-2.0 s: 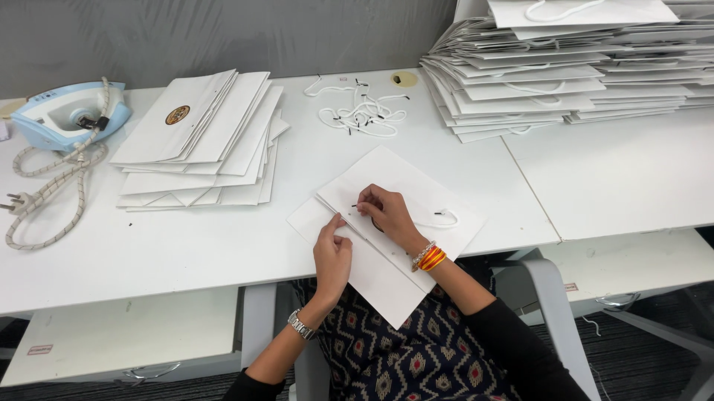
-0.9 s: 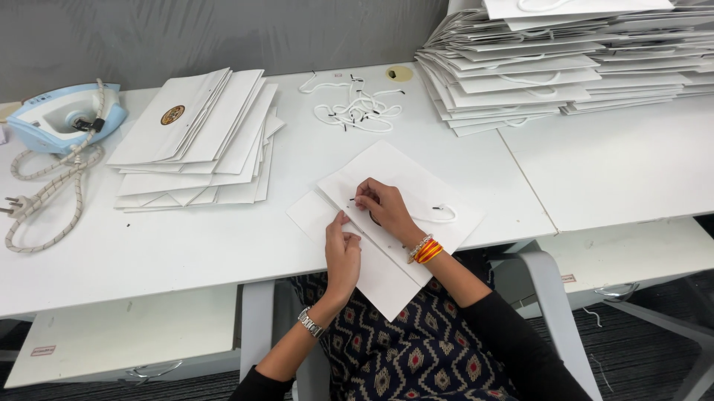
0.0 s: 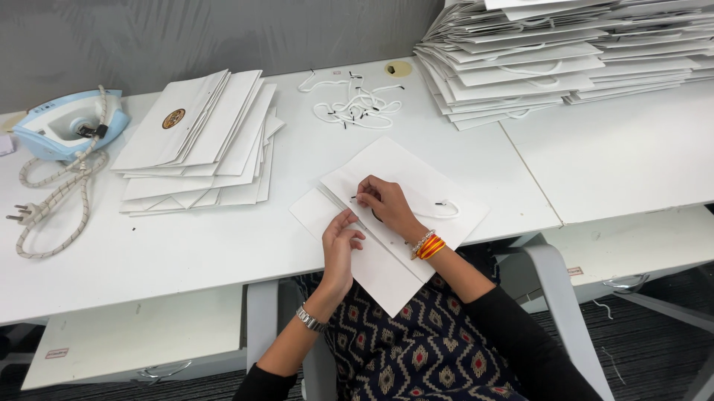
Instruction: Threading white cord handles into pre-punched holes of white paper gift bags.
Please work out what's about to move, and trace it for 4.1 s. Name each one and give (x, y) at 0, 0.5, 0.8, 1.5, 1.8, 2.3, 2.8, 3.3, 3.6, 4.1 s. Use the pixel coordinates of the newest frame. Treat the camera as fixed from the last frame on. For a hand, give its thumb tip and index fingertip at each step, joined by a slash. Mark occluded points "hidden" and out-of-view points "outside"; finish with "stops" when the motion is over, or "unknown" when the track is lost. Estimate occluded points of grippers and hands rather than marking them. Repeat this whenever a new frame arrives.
left hand: (352, 231)/(351, 211) (350, 202)/(353, 193) (350, 198)/(355, 197) (348, 198)/(352, 200) (349, 202)/(348, 205) (348, 203)/(346, 200) (349, 202)/(348, 204) (344, 195)/(351, 198) (363, 203)/(368, 205) (385, 210)/(390, 207)
right hand: (360, 195)/(360, 195) (361, 191)/(361, 192) (356, 188)/(355, 190) (353, 189)/(351, 190) (352, 191)/(351, 190) (354, 196)/(352, 194) (355, 195)/(353, 193) (365, 186)/(365, 183) (377, 179)/(378, 177) (383, 168)/(387, 175)

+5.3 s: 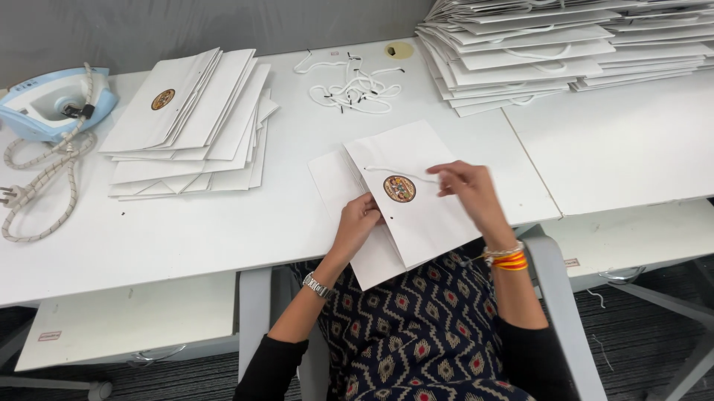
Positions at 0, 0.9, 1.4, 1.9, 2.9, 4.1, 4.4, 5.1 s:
white paper gift bag with round logo: (399, 203) (401, 201) (401, 200) (401, 199) (401, 199) (393, 203) (397, 205) (383, 189)
white cord handle with black tips: (415, 176) (406, 174) (406, 175) (407, 176) (407, 174) (452, 185) (473, 193) (391, 217)
left hand: (378, 211)/(390, 198) (389, 219)/(392, 207) (389, 220)/(391, 209) (390, 218)/(392, 212) (393, 222)/(394, 214) (386, 210)/(394, 196) (389, 200)/(395, 198) (389, 176)/(389, 177)
right hand: (440, 174)/(430, 171) (400, 205)/(393, 200) (400, 215)/(394, 217) (394, 213)/(396, 208) (396, 205)/(394, 214) (466, 178)/(461, 179) (495, 182)/(486, 182) (417, 210)/(404, 198)

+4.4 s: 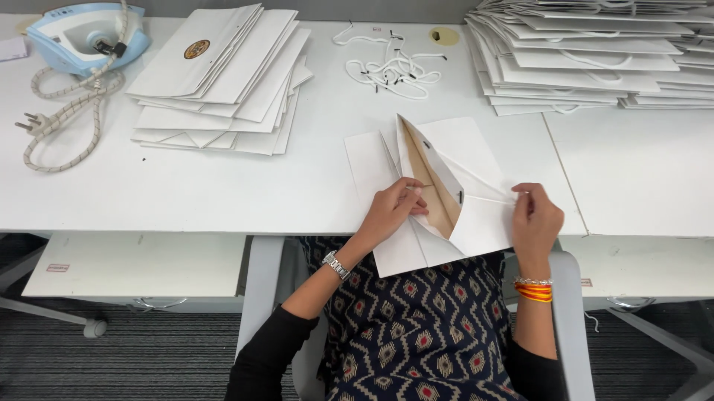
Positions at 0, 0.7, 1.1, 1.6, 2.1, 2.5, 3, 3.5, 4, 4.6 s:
white paper gift bag with round logo: (424, 196) (411, 177) (417, 189) (405, 193) (409, 200) (409, 199) (406, 198) (405, 189) (401, 193) (401, 199)
white cord handle with black tips: (515, 197) (430, 207) (430, 207) (430, 207) (430, 207) (430, 207) (430, 207) hidden hidden hidden
white cord handle with black tips: hidden hidden (427, 91) (414, 89) outside (455, 55) (419, 156) (421, 154) (423, 152) (453, 156)
left hand: (419, 190)/(423, 188) (421, 165)/(420, 166) (405, 193)/(426, 178) (395, 200)/(415, 183) (406, 201)/(405, 157) (420, 197)/(405, 171) (414, 187)/(408, 187) (419, 182)/(402, 163) (395, 166)/(382, 124) (383, 160)/(382, 149)
right hand: (531, 189)/(522, 188) (447, 205)/(435, 190) (436, 94)/(428, 85) (418, 103)/(416, 101) (473, 3)/(463, 12) (455, 57)/(436, 51) (425, 148)/(419, 165) (425, 179)/(417, 159) (434, 152)/(423, 147) (440, 156)/(438, 143)

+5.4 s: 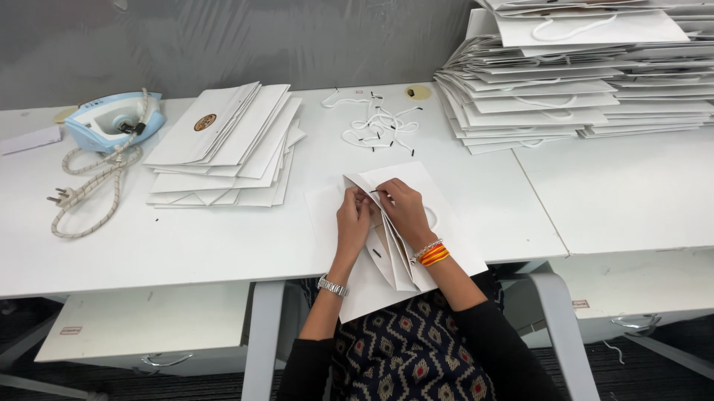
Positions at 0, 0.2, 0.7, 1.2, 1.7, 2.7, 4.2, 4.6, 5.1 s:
white cord handle with black tips: (432, 216) (431, 217) (427, 217) (428, 217) (429, 217) (415, 194) (470, 208) (415, 229) (395, 215)
left hand: (366, 198)/(366, 192) (366, 198)/(366, 193) (365, 198)/(367, 196) (367, 198)/(369, 198) (369, 200)/(364, 210) (386, 213)/(374, 212) (379, 235)/(377, 228) (380, 237)/(390, 225) (385, 236)/(383, 236)
right hand: (380, 193)/(379, 189) (378, 198)/(377, 193) (377, 191)/(374, 188) (377, 192)/(374, 189) (375, 196)/(370, 192) (405, 184)/(403, 187) (566, 223)/(567, 218) (461, 233)/(468, 237) (405, 248)/(397, 245)

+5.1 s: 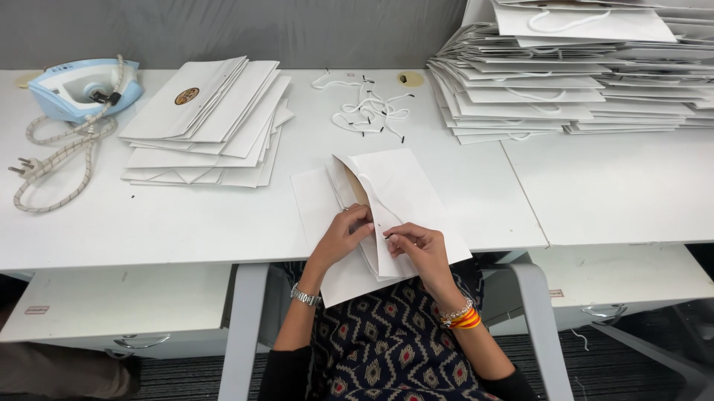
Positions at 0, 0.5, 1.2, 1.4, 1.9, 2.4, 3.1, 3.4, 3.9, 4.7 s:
white cord handle with black tips: (384, 205) (400, 203) (397, 208) (398, 208) (420, 206) (451, 199) (434, 200) (413, 205) (397, 213) (381, 215)

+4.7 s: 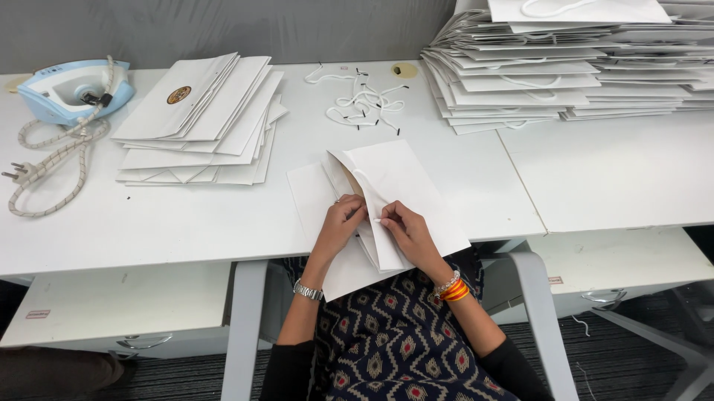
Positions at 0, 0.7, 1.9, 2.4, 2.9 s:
white paper gift bag with round logo: (377, 216) (377, 217) (375, 221) (418, 184) outside
white cord handle with black tips: (379, 197) (406, 203) (451, 182) stops
left hand: (368, 209)/(368, 217) (375, 217)/(369, 221) (385, 240)/(394, 214) (369, 212)/(356, 169) (338, 198)/(337, 181)
right hand: (383, 220)/(384, 221) (420, 198)/(411, 199) (428, 203)/(452, 214) (474, 163)/(458, 166) outside

